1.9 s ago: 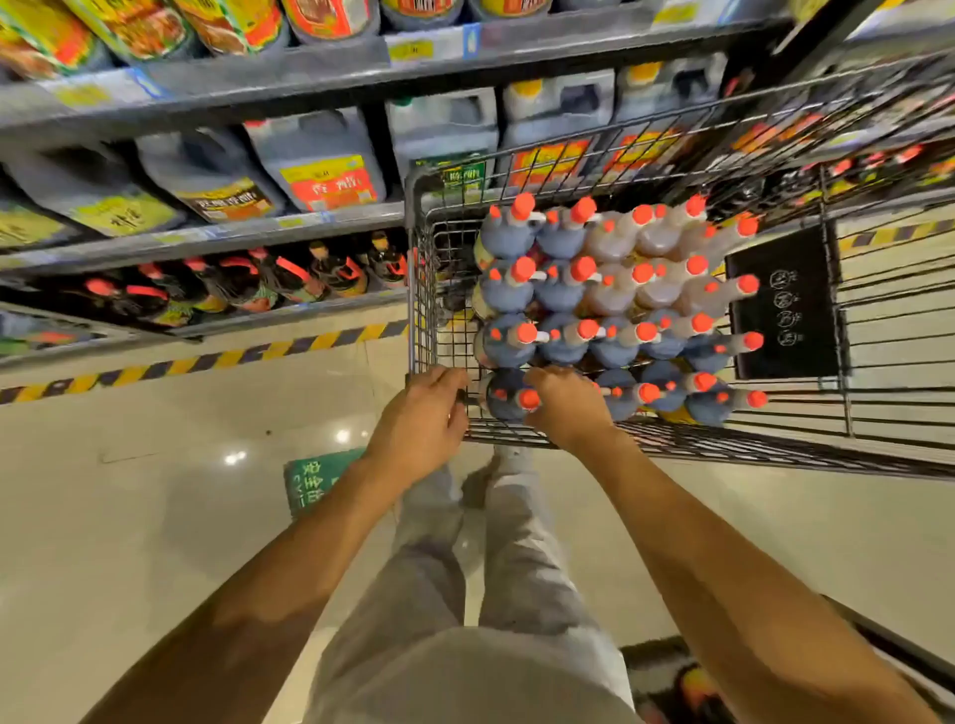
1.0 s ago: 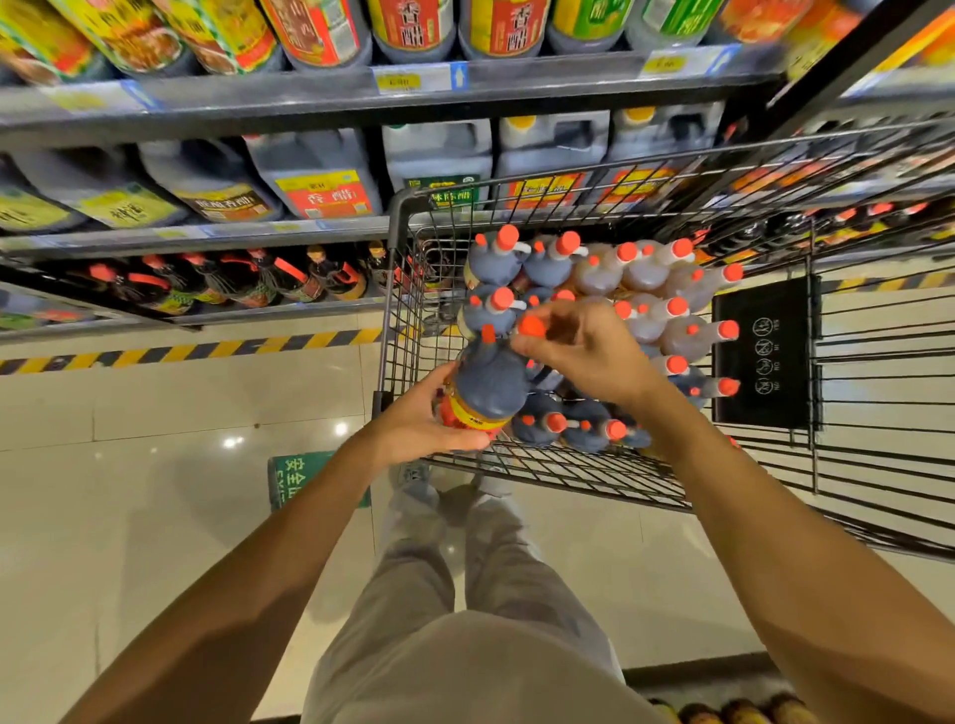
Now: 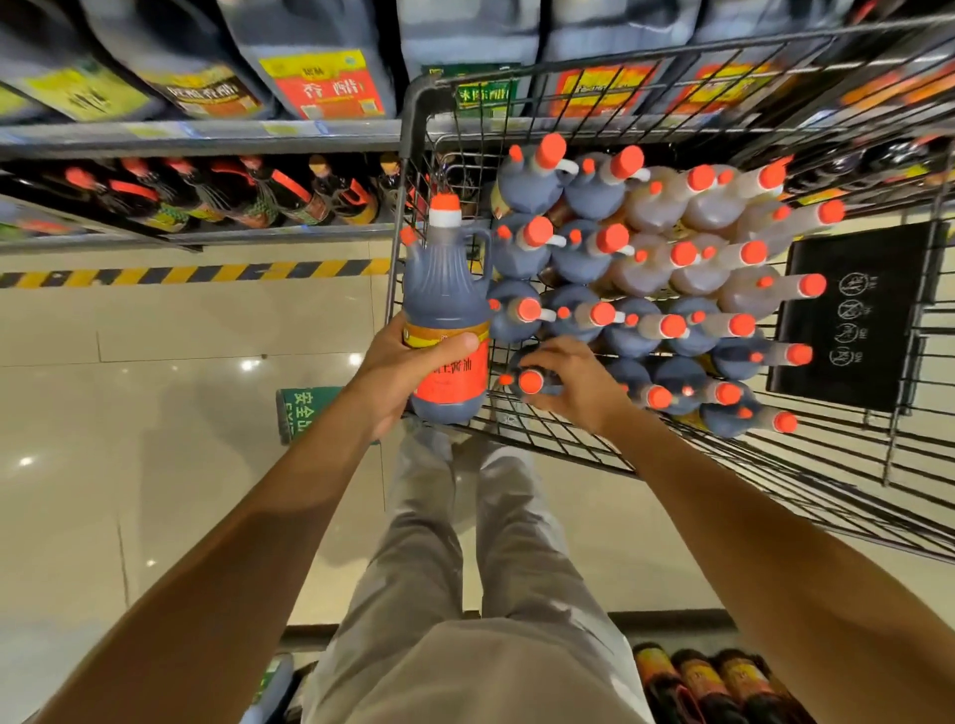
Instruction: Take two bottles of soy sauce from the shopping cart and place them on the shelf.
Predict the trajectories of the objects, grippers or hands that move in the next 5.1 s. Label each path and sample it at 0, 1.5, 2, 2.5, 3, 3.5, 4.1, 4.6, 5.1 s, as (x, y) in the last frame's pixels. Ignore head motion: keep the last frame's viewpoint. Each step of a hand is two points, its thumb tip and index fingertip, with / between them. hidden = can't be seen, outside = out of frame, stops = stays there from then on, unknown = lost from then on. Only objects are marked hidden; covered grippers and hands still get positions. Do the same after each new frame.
red-label soy sauce bottle: (446, 318) (291, 335) outside hidden hidden hidden hidden hidden hidden
red-label soy sauce bottle: (537, 375) (541, 326) outside hidden hidden hidden hidden hidden hidden
left hand: (474, 345)/(463, 314) (335, 350)/(347, 299) outside unknown
right hand: (521, 406)/(521, 373) (544, 370)/(539, 281) unknown

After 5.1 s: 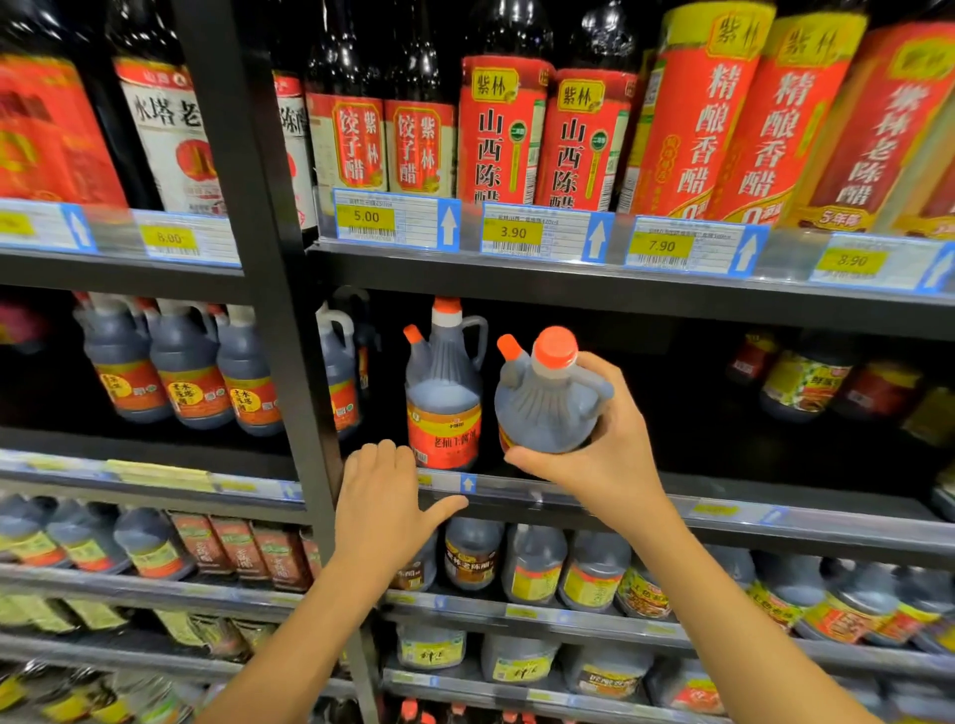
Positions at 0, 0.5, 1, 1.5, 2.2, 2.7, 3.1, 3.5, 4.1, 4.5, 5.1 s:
left hand: (464, 492)/(403, 484) (464, 493)/(403, 485) (463, 492)/(402, 486) (461, 514)/(454, 497) outside outside outside outside outside outside outside
right hand: (511, 451)/(557, 360) (509, 427)/(548, 380) (519, 429)/(561, 389) (569, 493)/(588, 453) outside unknown

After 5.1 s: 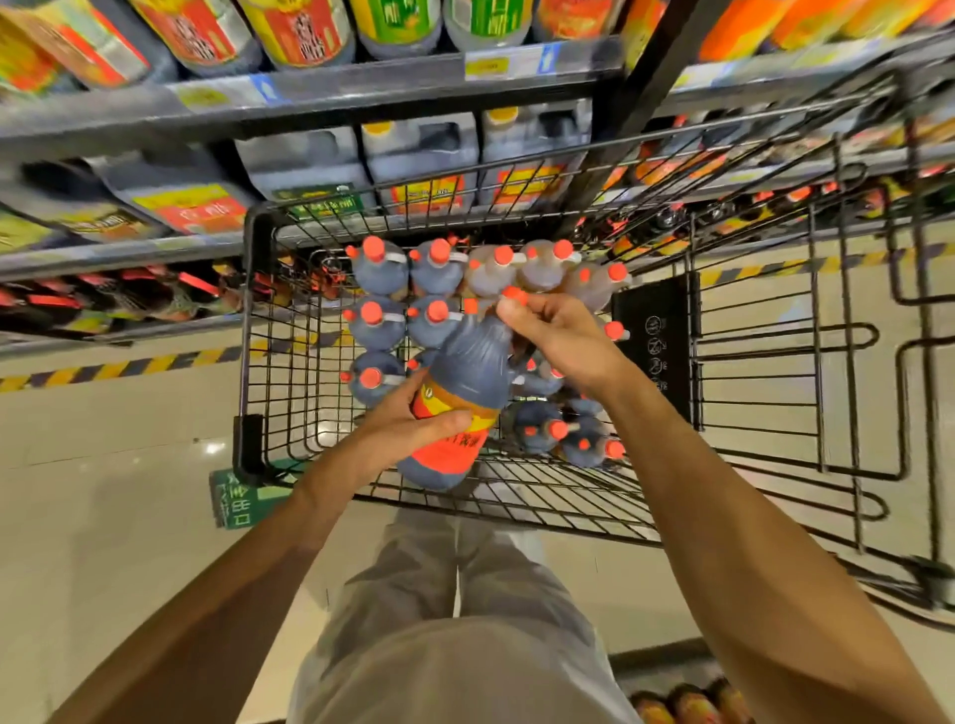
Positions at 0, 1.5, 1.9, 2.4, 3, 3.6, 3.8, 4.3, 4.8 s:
red-label soy sauce bottle: (460, 400) (404, 395) (389, 395) (188, 420) outside hidden hidden hidden hidden
red-label soy sauce bottle: (537, 425) (483, 446) (498, 414) (380, 362) outside hidden hidden hidden hidden
left hand: (476, 419)/(460, 371) (410, 404)/(415, 402) (401, 404)/(399, 392) (185, 416)/(221, 393) outside unknown
right hand: (499, 306)/(495, 334) (508, 459)/(474, 424) (496, 450)/(498, 388) (354, 338)/(360, 317) outside unknown

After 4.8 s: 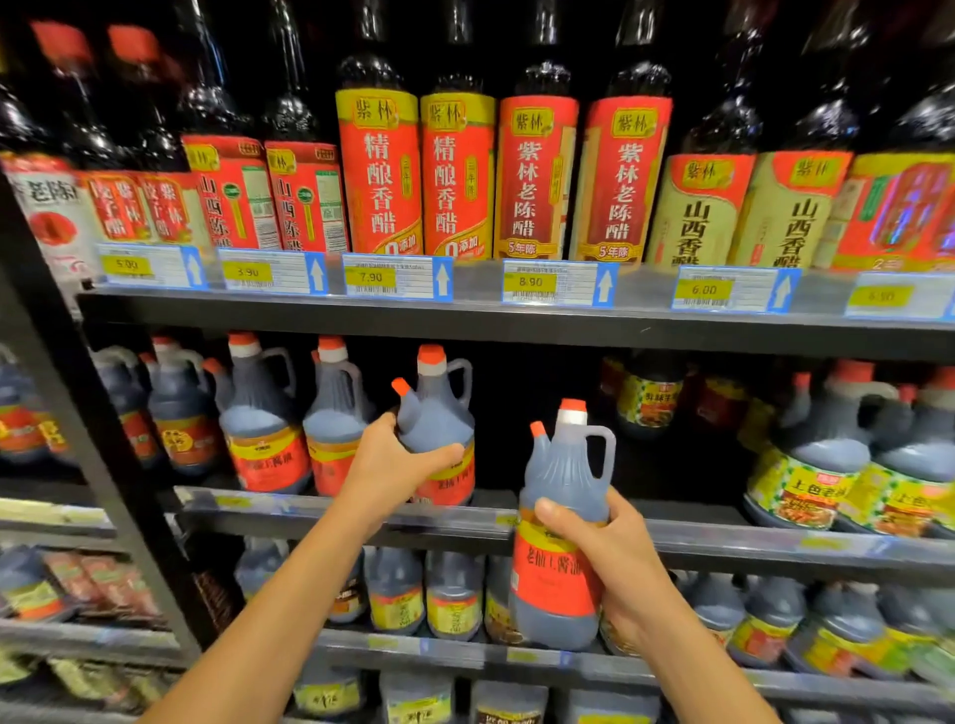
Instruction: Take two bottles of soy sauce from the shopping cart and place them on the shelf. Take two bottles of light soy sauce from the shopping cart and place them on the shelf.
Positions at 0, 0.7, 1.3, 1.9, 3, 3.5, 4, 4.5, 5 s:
red-label soy sauce bottle: (561, 531) (515, 478) (517, 433) (503, 431) hidden hidden hidden hidden hidden
left hand: (457, 452)/(427, 425) (437, 509)/(407, 477) (432, 534)/(403, 524) (423, 534)/(406, 516) unknown
right hand: (540, 516)/(550, 488) (497, 516)/(524, 435) (493, 457)/(535, 396) (499, 456)/(540, 427) unknown

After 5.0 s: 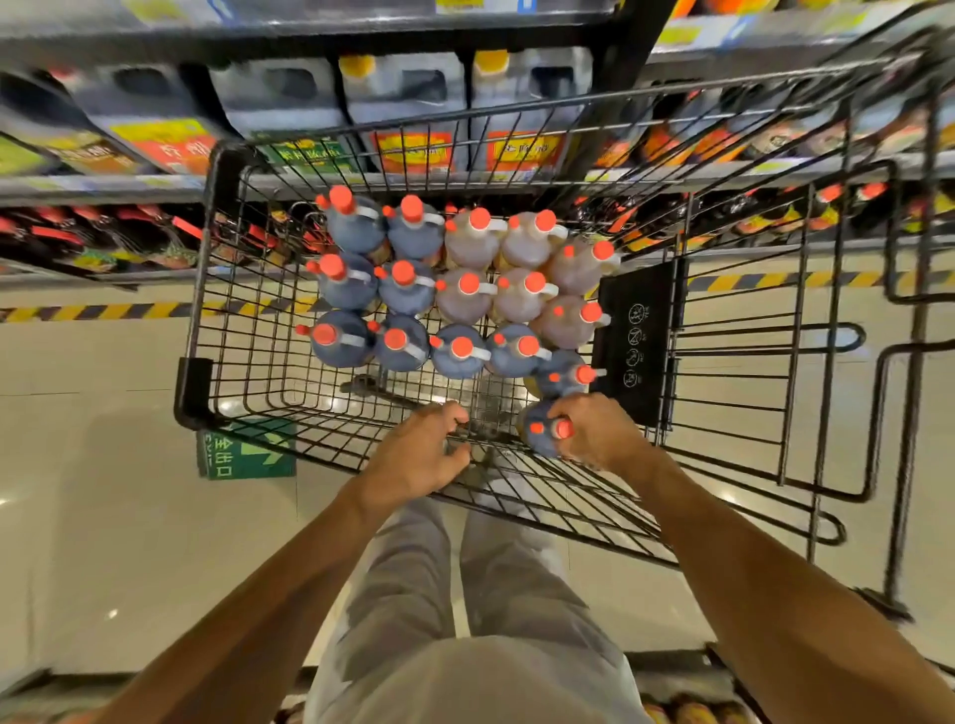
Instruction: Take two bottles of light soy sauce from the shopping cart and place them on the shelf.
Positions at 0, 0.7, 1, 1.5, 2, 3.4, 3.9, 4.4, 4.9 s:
yellow-label light soy sauce bottle: (546, 428) (509, 401) (484, 396) (451, 387) (449, 384) (312, 353) outside outside hidden
yellow-label light soy sauce bottle: (560, 376) (560, 376) (560, 376) (551, 389) (533, 407) (477, 291) outside outside outside
left hand: (470, 449)/(467, 418) (540, 413)/(518, 369) (516, 388)/(492, 376) (458, 364)/(458, 375) (448, 365)/(459, 369) (270, 306)/(340, 304) outside unknown
right hand: (552, 438)/(550, 430) (528, 317)/(548, 336) (578, 348)/(587, 336) (560, 407)/(565, 390) (535, 428)/(538, 389) (445, 295)/(475, 230) outside unknown

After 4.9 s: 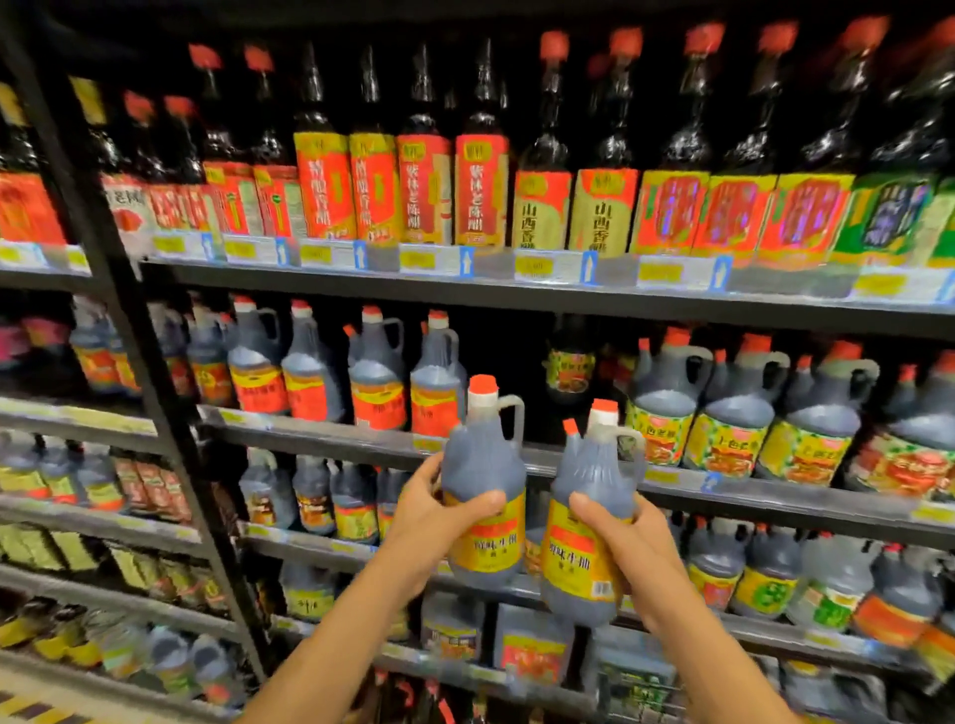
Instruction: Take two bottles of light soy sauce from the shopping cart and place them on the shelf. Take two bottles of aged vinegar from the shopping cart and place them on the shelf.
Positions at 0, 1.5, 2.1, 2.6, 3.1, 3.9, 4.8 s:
yellow-label light soy sauce bottle: (485, 490) (518, 388) (518, 387) (518, 387) (518, 387) (518, 387) hidden
yellow-label light soy sauce bottle: (588, 521) (586, 448) (583, 399) (585, 399) (584, 398) (581, 392) hidden
left hand: (505, 501)/(475, 449) (532, 395)/(499, 376) (501, 477)/(488, 456) (501, 474)/(490, 456) (496, 474)/(488, 455) outside/(590, 710) outside
right hand: (572, 506)/(577, 486) (563, 439)/(593, 416) (551, 417)/(595, 368) (550, 403)/(591, 389) (551, 398)/(602, 392) outside outside

